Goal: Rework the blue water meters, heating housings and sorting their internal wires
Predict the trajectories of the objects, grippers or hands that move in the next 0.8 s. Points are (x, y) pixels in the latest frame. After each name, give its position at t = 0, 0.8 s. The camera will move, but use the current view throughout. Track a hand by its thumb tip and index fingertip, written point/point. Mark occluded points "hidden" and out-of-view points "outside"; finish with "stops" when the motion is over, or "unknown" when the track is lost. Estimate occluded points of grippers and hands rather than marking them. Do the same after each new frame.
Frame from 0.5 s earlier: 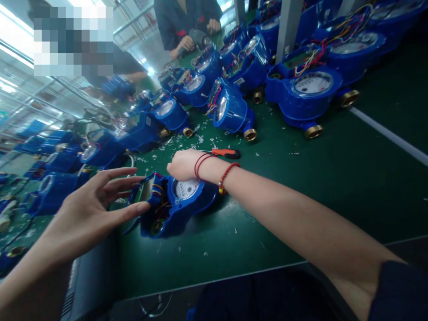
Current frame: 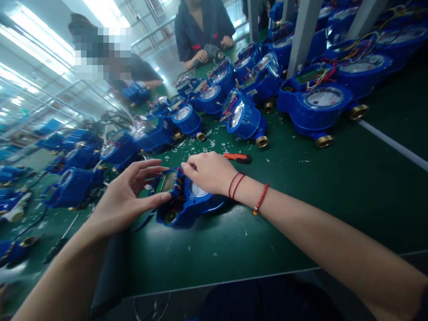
left hand: (171, 194)/(161, 164) (162, 186)/(162, 167)

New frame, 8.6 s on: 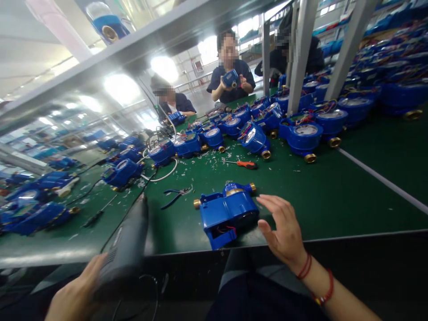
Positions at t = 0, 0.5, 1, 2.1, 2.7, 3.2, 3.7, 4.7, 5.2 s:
blue water meter: (227, 214) (220, 214) (212, 203) (215, 198) (212, 199) (207, 197) (203, 198) (205, 206) (207, 203)
dark gray heat gun: hidden (147, 209) (150, 196) stops
right hand: (258, 223)/(257, 201) (224, 216)/(224, 193) (211, 203)/(219, 189) (211, 206)/(219, 188) (209, 198)/(218, 187) (208, 193)/(214, 185) (200, 191)/(213, 187) (202, 194)/(199, 176) (204, 190)/(201, 178)

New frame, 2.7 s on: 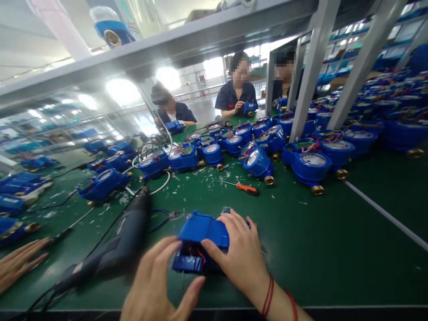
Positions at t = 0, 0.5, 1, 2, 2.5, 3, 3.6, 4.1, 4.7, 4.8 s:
blue water meter: (209, 241) (203, 237) (198, 236) (199, 247) (202, 242) (201, 239) (202, 238) (205, 233) (208, 229) (210, 228)
left hand: (196, 271)/(181, 242) (201, 254)/(180, 239) (189, 239)/(179, 223) (187, 226)/(179, 229) (192, 223)/(184, 228) (192, 220)/(182, 226) (191, 218)/(182, 225) (187, 222)/(179, 204) (192, 224)/(180, 208) (195, 219)/(183, 205)
right hand: (205, 239)/(217, 221) (204, 231)/(212, 218) (195, 227)/(210, 219) (197, 231)/(195, 204) (199, 225)/(197, 206) (199, 223)/(199, 205) (200, 222)/(200, 206) (200, 216)/(203, 204) (203, 213)/(205, 202) (204, 211)/(206, 201)

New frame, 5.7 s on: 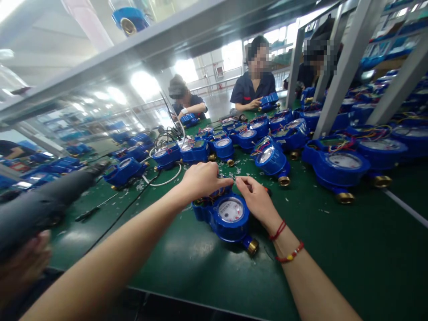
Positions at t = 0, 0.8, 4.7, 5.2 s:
blue water meter: (225, 214) (229, 228) (232, 276) (231, 276)
left hand: (234, 179)/(217, 178) (204, 195)/(217, 185) (216, 304)/(202, 250) (215, 302)/(204, 249)
right hand: (235, 181)/(232, 182) (227, 206)/(238, 175) unknown

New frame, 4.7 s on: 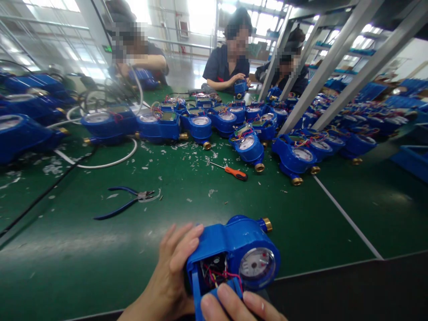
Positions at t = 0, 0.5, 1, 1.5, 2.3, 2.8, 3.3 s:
blue water meter: (231, 263) (231, 263) (232, 257) (218, 238) (218, 214) (217, 200) (219, 205)
left hand: (213, 293)/(197, 246) (213, 293)/(199, 244) (209, 290)/(198, 243) (211, 274)/(195, 204) (198, 241)/(199, 190) unknown

